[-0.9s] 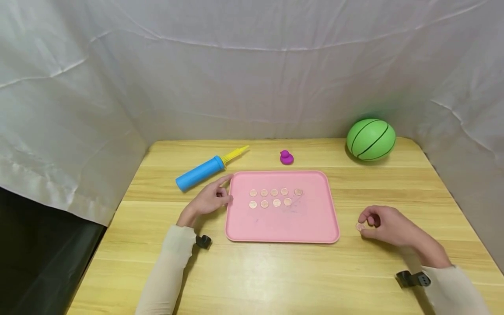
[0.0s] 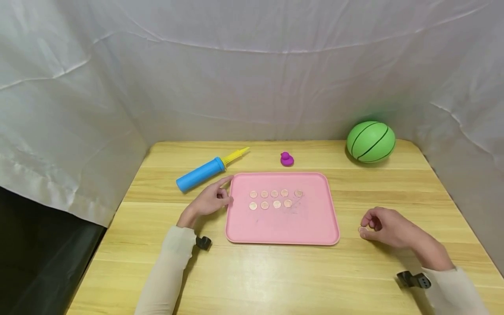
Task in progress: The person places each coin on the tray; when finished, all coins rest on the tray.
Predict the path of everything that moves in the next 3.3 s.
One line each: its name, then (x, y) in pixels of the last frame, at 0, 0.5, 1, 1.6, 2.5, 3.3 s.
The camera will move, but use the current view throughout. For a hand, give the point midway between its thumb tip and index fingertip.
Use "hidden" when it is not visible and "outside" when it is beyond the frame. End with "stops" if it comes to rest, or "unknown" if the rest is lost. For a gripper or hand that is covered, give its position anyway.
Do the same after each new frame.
small copper coin: (361, 229) (363, 228) (363, 229) (344, 215) (307, 201) (300, 204)
right hand: (363, 231) (364, 231) (362, 232) (348, 213) (310, 200) (302, 200)

